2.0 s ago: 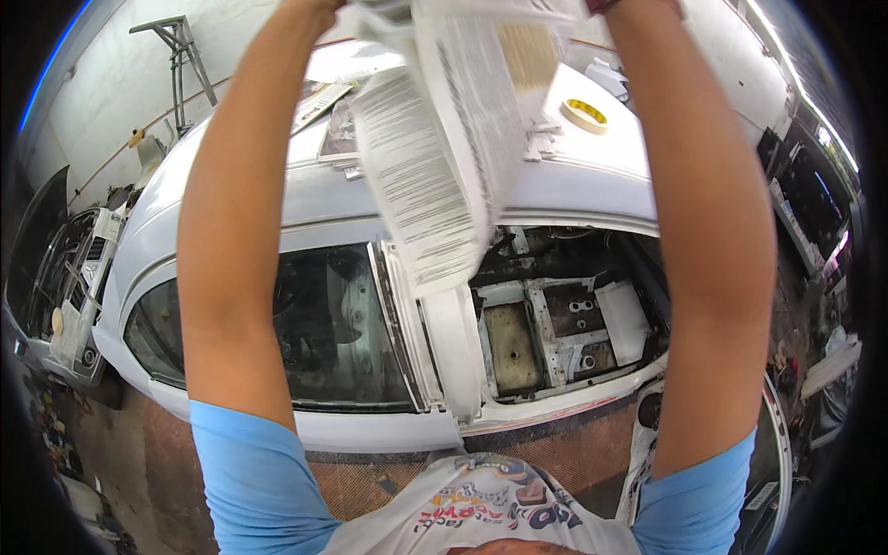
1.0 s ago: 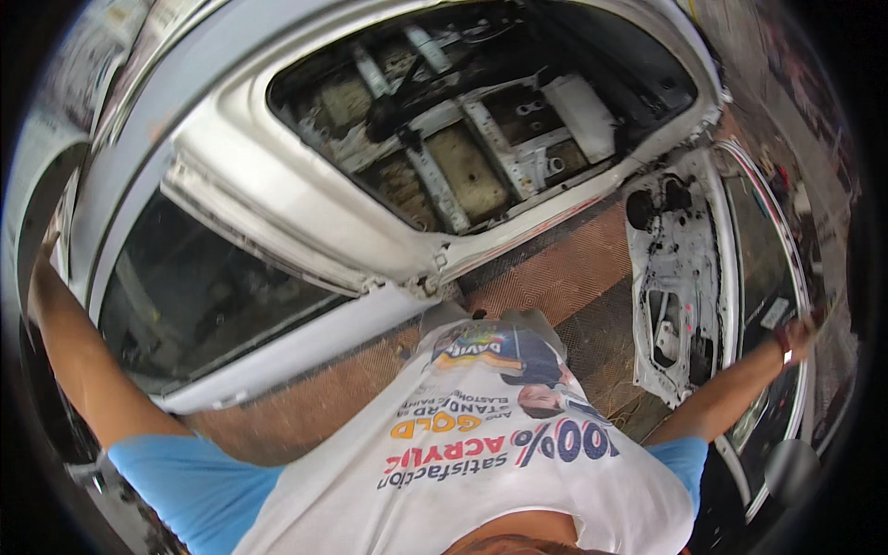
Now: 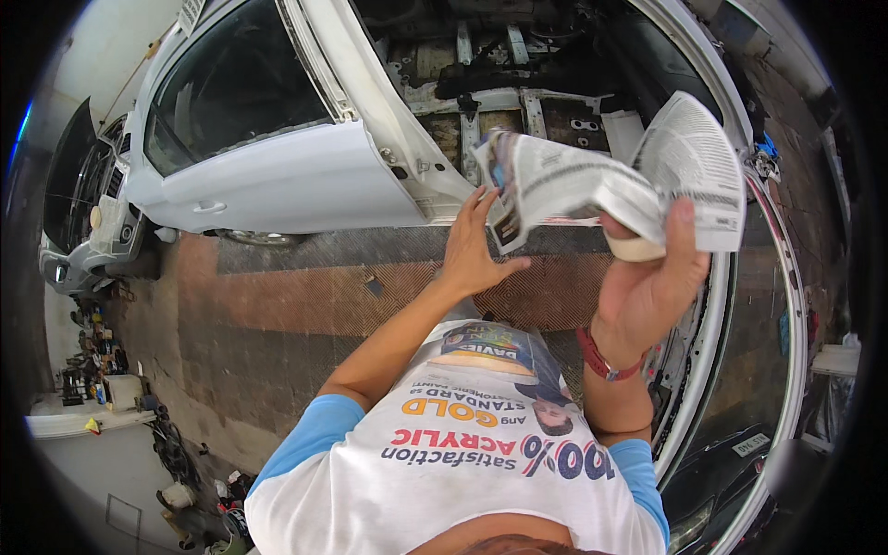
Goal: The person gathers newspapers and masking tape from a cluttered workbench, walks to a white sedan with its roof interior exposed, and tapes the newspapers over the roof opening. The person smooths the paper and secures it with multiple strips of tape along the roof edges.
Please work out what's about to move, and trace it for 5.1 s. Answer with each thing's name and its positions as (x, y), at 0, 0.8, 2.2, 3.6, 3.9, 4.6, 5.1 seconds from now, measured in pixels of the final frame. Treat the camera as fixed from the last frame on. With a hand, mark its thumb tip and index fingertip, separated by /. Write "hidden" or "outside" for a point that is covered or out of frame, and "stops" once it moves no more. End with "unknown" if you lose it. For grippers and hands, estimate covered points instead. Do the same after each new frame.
Philippine Star newspaper sheet: (610, 180) (528, 196) (495, 269) (526, 299) (521, 301) (527, 298) (517, 292)
masking tape roll with yellow core: (634, 244) (686, 205) (575, 329) (527, 341) (539, 340) (551, 333) (556, 326)
left hand: (526, 265)/(498, 190) (353, 176)/(352, 167) (469, 289)/(489, 278) (487, 217)/(478, 198) (503, 219)/(495, 200) (545, 217)/(535, 203) (489, 218)/(482, 205)
right hand: (685, 210)/(678, 181) (718, 166)/(693, 159) (563, 325)/(566, 312) (505, 345)/(507, 337) (519, 345)/(519, 337) (534, 338)/(533, 329) (536, 332)/(536, 324)

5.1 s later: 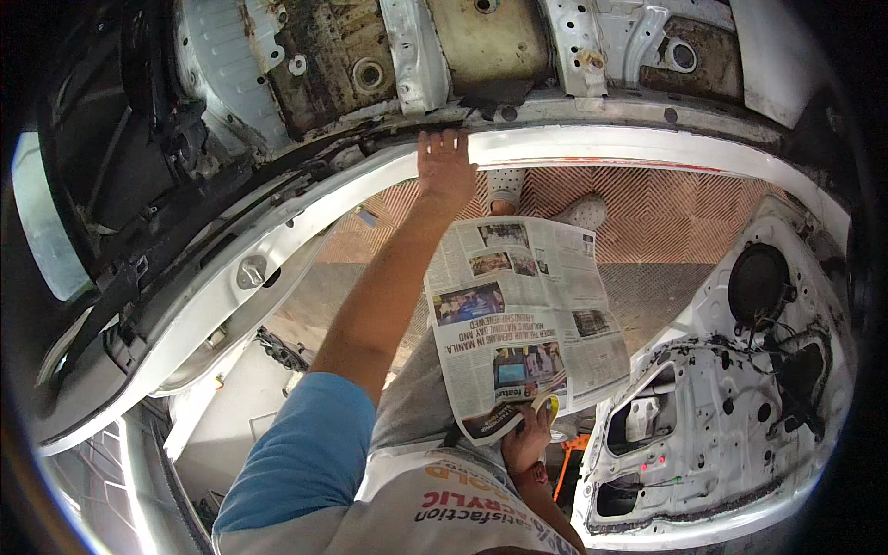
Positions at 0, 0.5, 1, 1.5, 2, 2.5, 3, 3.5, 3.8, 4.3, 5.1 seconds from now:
Philippine Star newspaper sheet: (520, 316) (520, 320) (520, 319) (519, 322) (528, 319) (518, 320) (517, 328) (467, 521) outside outside outside
masking tape roll with yellow core: (548, 409) (544, 408) (539, 407) (535, 407) (536, 406) (545, 405) (570, 405) outside outside outside outside
left hand: (473, 166)/(457, 135) (411, 110)/(441, 90) (436, 118)/(446, 96) (489, 146)/(489, 120) (540, 154)/(520, 122) (425, 177)/(396, 159) (419, 315)/(410, 301) (393, 500)/(324, 496) outside outside outside
right hand: (516, 419)/(520, 407) (510, 418)/(516, 408) (508, 420)/(513, 408) (504, 420)/(509, 407) (506, 419)/(511, 406) (512, 412)/(519, 401) (539, 404)/(549, 396) (518, 548)/(542, 539) outside outside outside

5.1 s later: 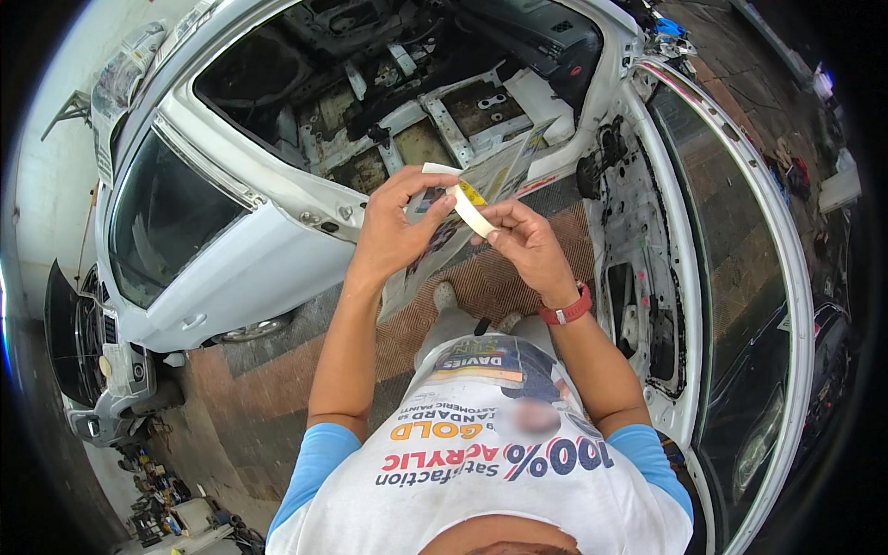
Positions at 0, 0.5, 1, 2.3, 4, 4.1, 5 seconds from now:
Philippine Star newspaper sheet: (447, 229) (434, 280) (426, 285) (381, 257) (418, 215) (414, 209) (388, 194)
masking tape roll with yellow core: (472, 208) (453, 233) (472, 223) (485, 200) (509, 83) (503, 72) (503, 43)
left hand: (452, 201)/(451, 182) (438, 219)/(430, 216) (421, 230)/(417, 215) (240, 222)/(251, 221) (336, 183)/(341, 167) (328, 179)/(334, 163) (277, 154)/(283, 136)
right hand: (487, 237)/(477, 220) (462, 245)/(459, 229) (450, 230)/(469, 226) (477, 204)/(461, 177) (488, 104)/(462, 61) (481, 94)/(455, 53) (460, 53)/(473, 50)

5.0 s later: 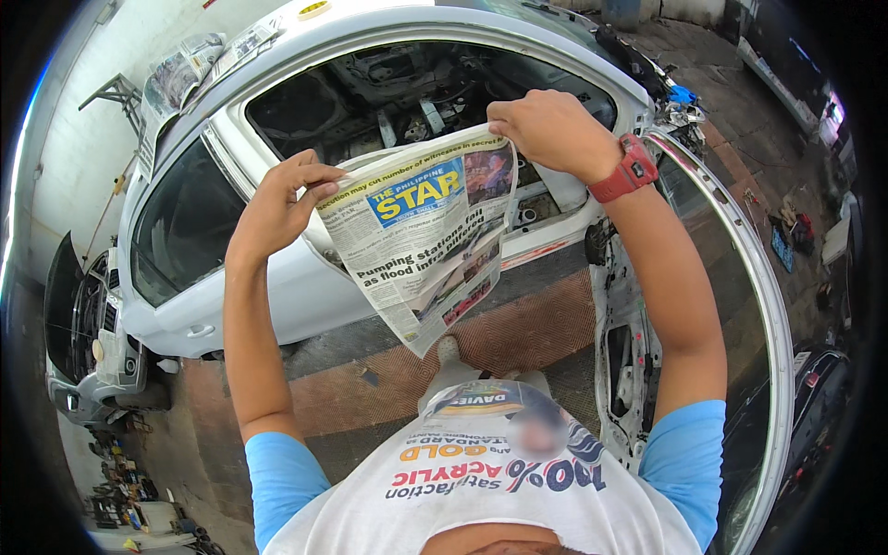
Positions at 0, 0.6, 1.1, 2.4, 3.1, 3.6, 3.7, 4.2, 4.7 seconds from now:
Philippine Star newspaper sheet: (423, 239) (444, 245) (478, 245) (465, 296) (487, 277) (432, 200) (426, 190) (409, 159) (442, 118)
masking tape roll with yellow core: (529, 122) (531, 100) (512, 105) (568, 230) (506, 198) (513, 104) (511, 98) (502, 67) (564, 31)
left hand: (334, 188)/(340, 174) (377, 213)/(365, 192) (461, 201)/(454, 174) (458, 263)/(460, 255) (478, 261)/(474, 225) (338, 96)/(288, 89) (342, 83)/(291, 79) (441, 98)/(441, 82) (358, 148)/(355, 146)
right hand: (494, 126)/(504, 124) (505, 148)/(498, 133) (497, 164)/(487, 148) (567, 204)/(557, 197) (491, 234)/(491, 226) (501, 141)/(500, 134) (497, 135)/(498, 128) (491, 98)/(492, 93) (545, 40)/(552, 43)

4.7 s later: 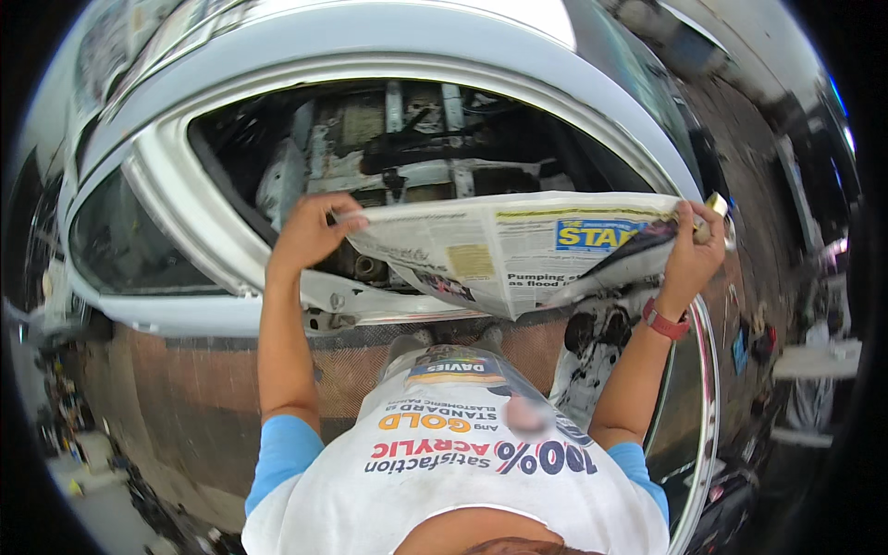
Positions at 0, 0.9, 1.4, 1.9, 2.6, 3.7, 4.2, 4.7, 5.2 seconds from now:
Philippine Star newspaper sheet: (502, 253) (436, 221) (459, 215) (474, 235) (475, 245) (481, 234) (486, 232) (487, 225) (491, 214)
masking tape roll with yellow core: (713, 211) (703, 219) (706, 205) (703, 238) (713, 251) (707, 247) (702, 247) (705, 248) (697, 242)
left hand: (361, 220)/(357, 213) (246, 203)/(231, 174) (251, 157)/(233, 140) (235, 163)/(206, 159) (230, 174)/(209, 183) (226, 179)/(246, 147) (230, 196)/(256, 144) (274, 185)/(312, 132) (352, 165)/(386, 122)
right hand: (685, 203)/(688, 207) (686, 193)/(684, 194) (677, 181)/(678, 183) (669, 211)/(673, 214) (682, 218)/(683, 224) (671, 212)/(674, 219) (673, 205)/(673, 212) stops

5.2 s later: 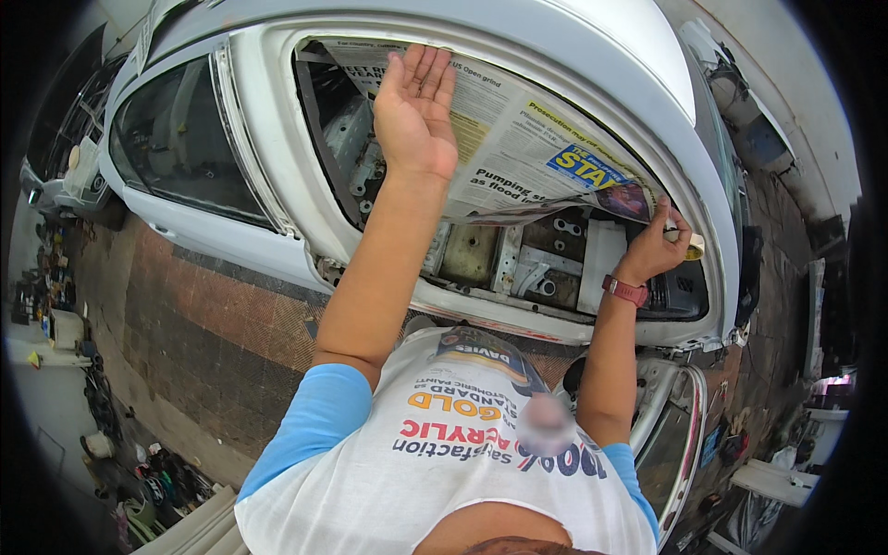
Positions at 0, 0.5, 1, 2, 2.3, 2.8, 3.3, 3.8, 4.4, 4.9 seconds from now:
Philippine Star newspaper sheet: (488, 142) (488, 143) (493, 145) (502, 145) (499, 145) (509, 146) (499, 148) (480, 142) (478, 143) (460, 130)
masking tape roll with yellow core: (691, 247) (693, 244) (681, 237) (678, 237) (678, 236) (682, 246) (676, 244) (658, 285) (621, 316) (565, 305)
left hand: (386, 56)/(422, 47) (414, 55)/(449, 53) (465, 76)/(500, 79) (565, 115)/(580, 125) (591, 130)/(604, 143) (623, 154)/(633, 172) (634, 168)/(638, 185) (609, 133)/(626, 160) (383, 58)/(408, 58) (429, 80)/(454, 66)
right hand: (666, 198)/(665, 211) (655, 190)/(659, 206) (646, 187)/(651, 203) (638, 185)/(645, 199) (638, 184)/(645, 198) (651, 201)/(657, 208) (649, 202)/(650, 206) (633, 255)/(630, 267) (596, 299)/(595, 310) (534, 290)/(536, 298)

